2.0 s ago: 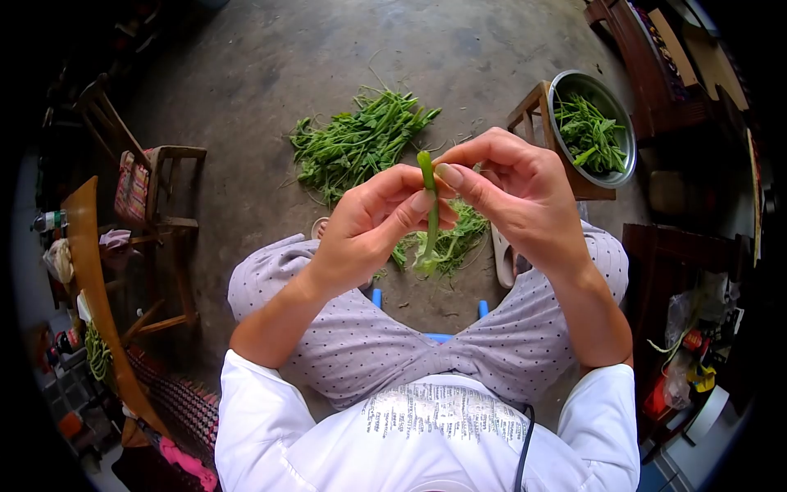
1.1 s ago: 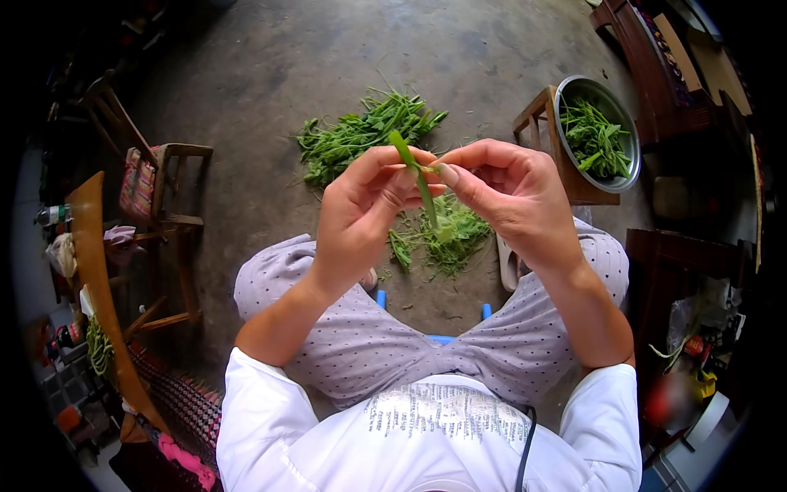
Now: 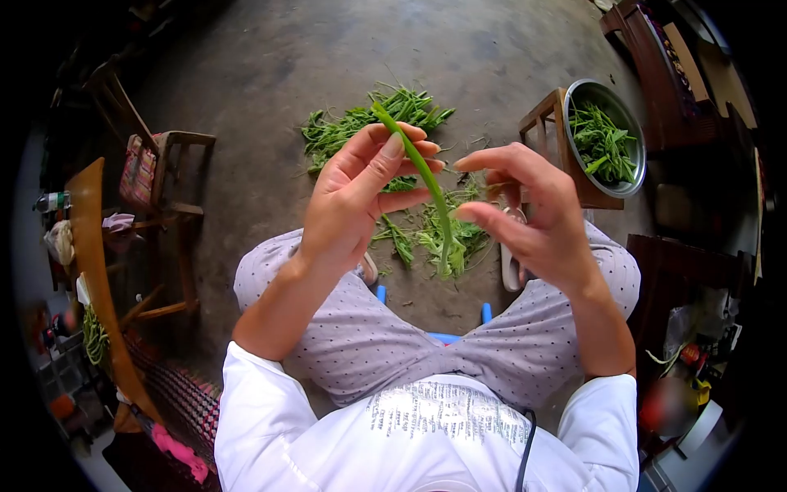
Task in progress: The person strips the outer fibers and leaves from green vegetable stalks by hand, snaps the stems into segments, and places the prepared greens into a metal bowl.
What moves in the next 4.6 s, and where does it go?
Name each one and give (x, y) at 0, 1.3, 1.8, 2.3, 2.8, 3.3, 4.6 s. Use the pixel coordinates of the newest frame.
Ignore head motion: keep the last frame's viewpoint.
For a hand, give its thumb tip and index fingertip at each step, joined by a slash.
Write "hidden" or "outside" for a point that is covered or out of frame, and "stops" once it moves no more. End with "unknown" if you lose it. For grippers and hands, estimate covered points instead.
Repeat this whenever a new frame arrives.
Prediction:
green vegetable stalk: (424, 170) (435, 172) (437, 173) (416, 166) (423, 149) (455, 193) (453, 186)
left hand: (393, 139)/(416, 133) (412, 153)/(434, 145) (419, 156)/(440, 148) (374, 138)/(395, 126) (352, 113)/(341, 92) (442, 189)/(446, 178) (436, 188)/(449, 171)
right hand: (465, 209)/(471, 172) (466, 190)/(461, 179) (467, 192)/(468, 183) (598, 126)/(585, 119) (477, 220)/(477, 213) (479, 214)/(493, 185) (483, 207)/(491, 192)

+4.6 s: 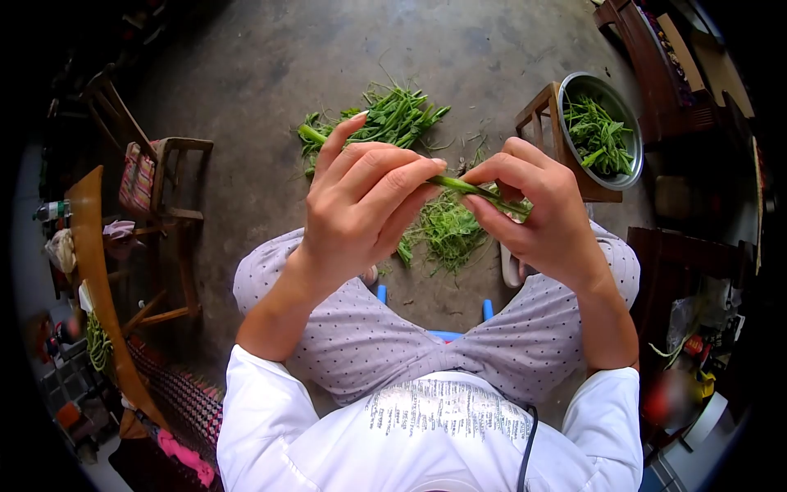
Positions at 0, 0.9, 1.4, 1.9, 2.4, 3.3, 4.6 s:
green vegetable stalk: (443, 181) (445, 158) (368, 144) (308, 166) (412, 202) (425, 206) (424, 209)
leafy green shoot tip: hidden hidden (443, 187) (477, 190) (488, 196) (533, 187) (491, 226)
left hand: (426, 183)/(437, 165) (434, 168)/(439, 146) (310, 112)/(331, 94) (308, 127)/(331, 107) (405, 175)/(435, 138) (430, 187)/(442, 161) (406, 168)/(415, 139)
right hand: (473, 201)/(481, 185) (458, 188)/(475, 174) (451, 202)/(461, 188) (477, 180)/(489, 181) (502, 152)/(498, 158) (472, 166)/(476, 154) (473, 178)/(461, 172)

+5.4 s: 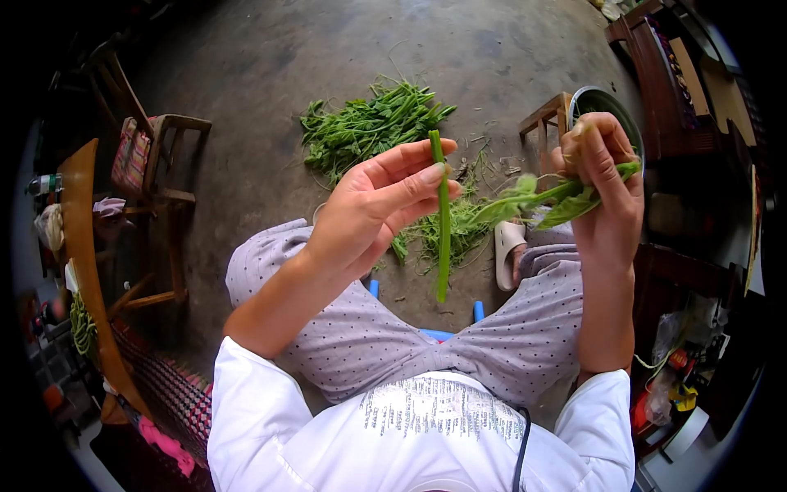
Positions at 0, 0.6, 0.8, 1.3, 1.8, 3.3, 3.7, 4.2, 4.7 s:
green vegetable stalk: (444, 214) (460, 229) (461, 221) (464, 175) (457, 204) (463, 216) (465, 180) (462, 175) (457, 168)
leafy green shoot tip: (559, 197) (524, 226) (522, 226) (522, 233) (519, 232) (531, 229) (528, 235) (524, 237) (519, 238)
left hand: (434, 171)/(444, 145) (457, 196)/(461, 154) (462, 204)/(466, 155) (451, 191)/(465, 158) (447, 174)/(446, 132) (460, 210)/(468, 150) (460, 199)/(476, 158) (451, 186)/(472, 154) (452, 187)/(464, 143)
right hand: (592, 133)/(579, 125) (494, 170)/(488, 168) (491, 168)/(483, 165) (489, 173)/(482, 175) (494, 170)/(482, 166) (497, 169)/(487, 167) (491, 176)/(484, 171) stops

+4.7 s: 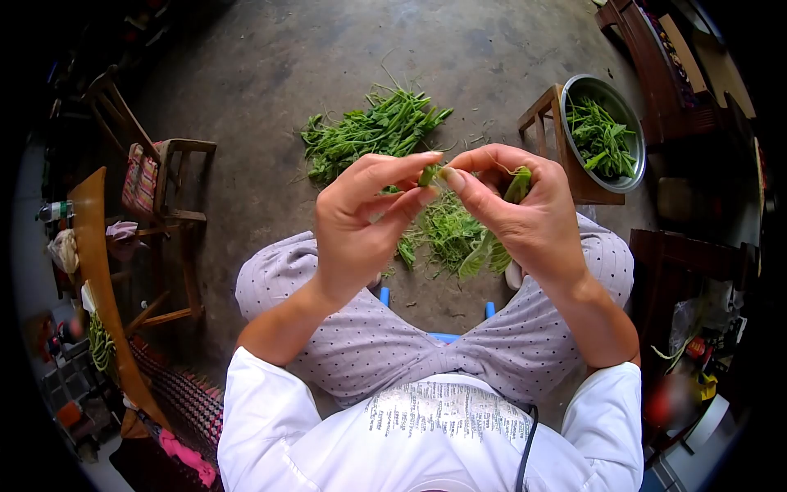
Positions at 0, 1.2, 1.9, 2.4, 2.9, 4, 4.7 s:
green vegetable stalk: (427, 177) (569, 118) hidden hidden hidden hidden hidden
leafy green shoot tip: (492, 240) (501, 232) (521, 184) (444, 197) (442, 204) (435, 176) (444, 203)
left hand: (427, 195)/(430, 152) (534, 80)/(526, 74) (519, 200)/(520, 174) (433, 197)/(443, 171) (438, 211)/(440, 193) (385, 156)/(387, 141) (412, 184)/(416, 166)
right hand: (455, 177)/(449, 178) (485, 193)/(480, 197) (545, 152)/(532, 159) (509, 133)/(495, 141) (466, 180)/(471, 180) (547, 122)/(526, 129) (475, 192)/(469, 173)

